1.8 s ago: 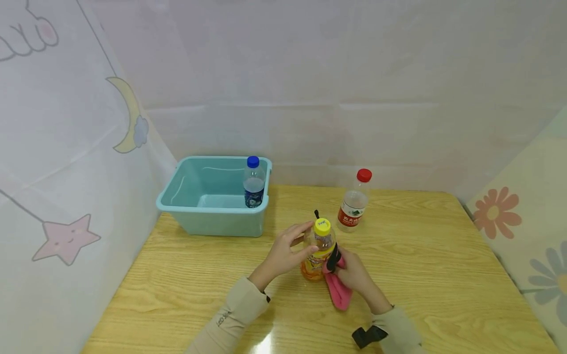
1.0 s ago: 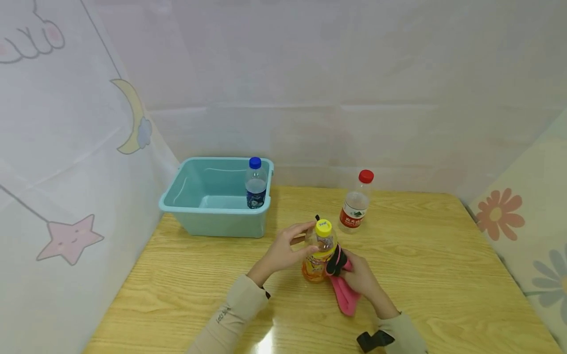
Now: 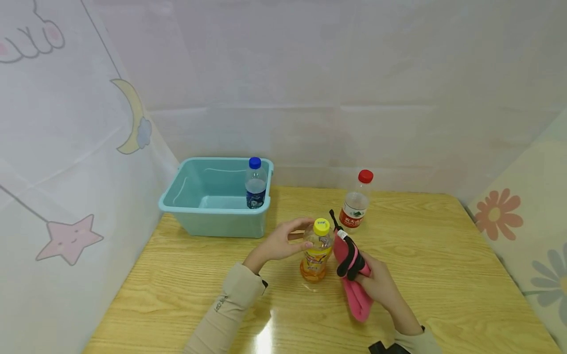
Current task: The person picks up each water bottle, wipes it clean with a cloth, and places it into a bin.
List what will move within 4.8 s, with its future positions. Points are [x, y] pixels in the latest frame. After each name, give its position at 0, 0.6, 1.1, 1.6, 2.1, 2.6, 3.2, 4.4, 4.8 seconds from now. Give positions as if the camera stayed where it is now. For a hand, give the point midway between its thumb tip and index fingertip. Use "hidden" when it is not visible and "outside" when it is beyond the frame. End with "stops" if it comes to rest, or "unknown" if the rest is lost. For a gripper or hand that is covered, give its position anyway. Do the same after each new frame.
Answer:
pink cloth with black trim: [353, 276] [355, 274] [351, 265] [347, 261] [343, 262] [341, 265] [338, 277] [345, 277] [349, 275]
right hand: [356, 265] [359, 261] [354, 253] [349, 249] [343, 248] [341, 250] [337, 258] [346, 261] [352, 260]

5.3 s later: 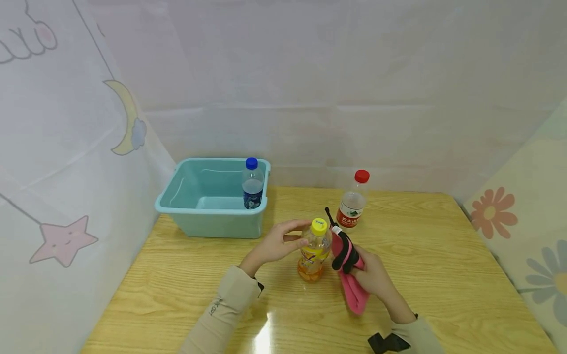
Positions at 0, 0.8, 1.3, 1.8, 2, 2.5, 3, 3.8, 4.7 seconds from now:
pink cloth with black trim: [350, 271] [352, 269] [351, 265] [346, 263] [343, 264] [339, 266] [336, 273] [334, 284] [338, 288]
right hand: [353, 260] [354, 256] [355, 252] [348, 249] [343, 250] [340, 252] [337, 258] [335, 266] [335, 270]

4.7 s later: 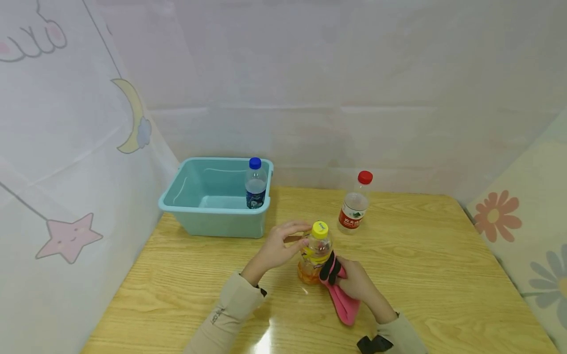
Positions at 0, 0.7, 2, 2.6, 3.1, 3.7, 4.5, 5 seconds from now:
pink cloth with black trim: [340, 289] [343, 288] [351, 272] [346, 271] [341, 269] [336, 275] [334, 287] [338, 290]
right hand: [337, 271] [341, 272] [353, 258] [345, 254] [339, 254] [334, 259] [329, 269] [331, 271]

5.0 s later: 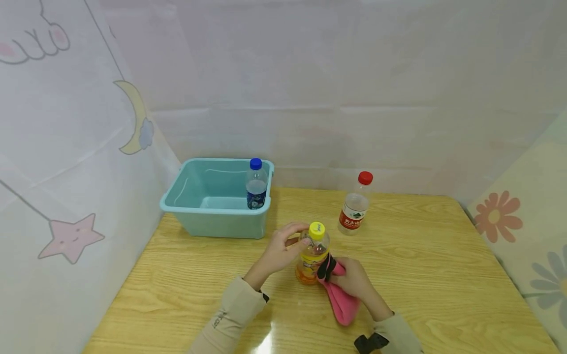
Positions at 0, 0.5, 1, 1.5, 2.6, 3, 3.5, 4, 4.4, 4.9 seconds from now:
yellow-capped iced tea bottle: [312, 255] [310, 256] [311, 256] [312, 256] [312, 257] [312, 257] [311, 257] [303, 257] [291, 255] [273, 253]
pink cloth with black trim: [338, 290] [341, 295] [347, 288] [349, 277] [337, 279] [336, 286] [342, 284] [360, 289] [358, 292] [356, 286]
left hand: [316, 236] [320, 241] [321, 241] [322, 240] [318, 241] [321, 245] [320, 244] [314, 246] [298, 244] [280, 242]
right hand: [331, 271] [336, 278] [344, 272] [348, 261] [335, 263] [331, 266] [339, 268] [363, 278] [353, 292] [338, 256]

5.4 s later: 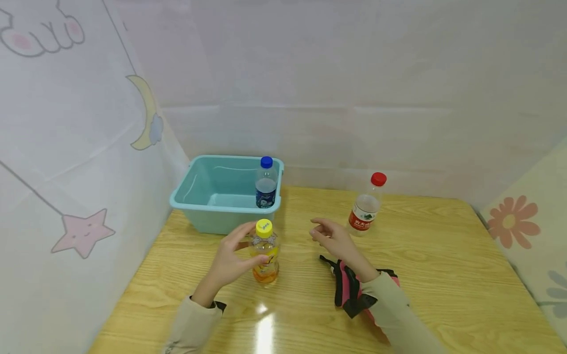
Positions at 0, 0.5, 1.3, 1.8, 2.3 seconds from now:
yellow-capped iced tea bottle: [265, 254] [256, 255] [235, 230] [219, 190] [222, 162]
left hand: [269, 241] [258, 242] [236, 215] [215, 172] [218, 144]
right hand: [316, 227] [293, 206] [278, 202] stops

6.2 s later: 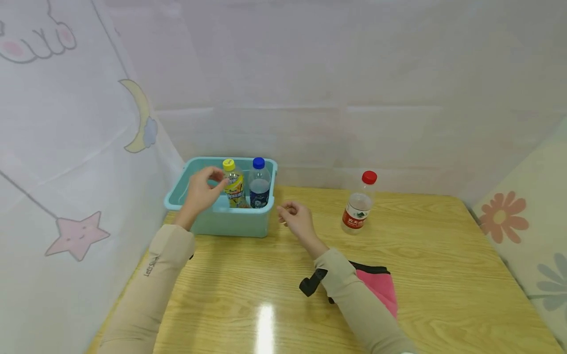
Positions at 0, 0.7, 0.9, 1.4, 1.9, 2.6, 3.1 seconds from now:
left hand: [232, 178] [258, 205] [266, 212] [280, 225] [290, 231] [318, 216] [343, 201]
right hand: [284, 208] [302, 223] [310, 230] [329, 250] [350, 272] [358, 293] [362, 292]

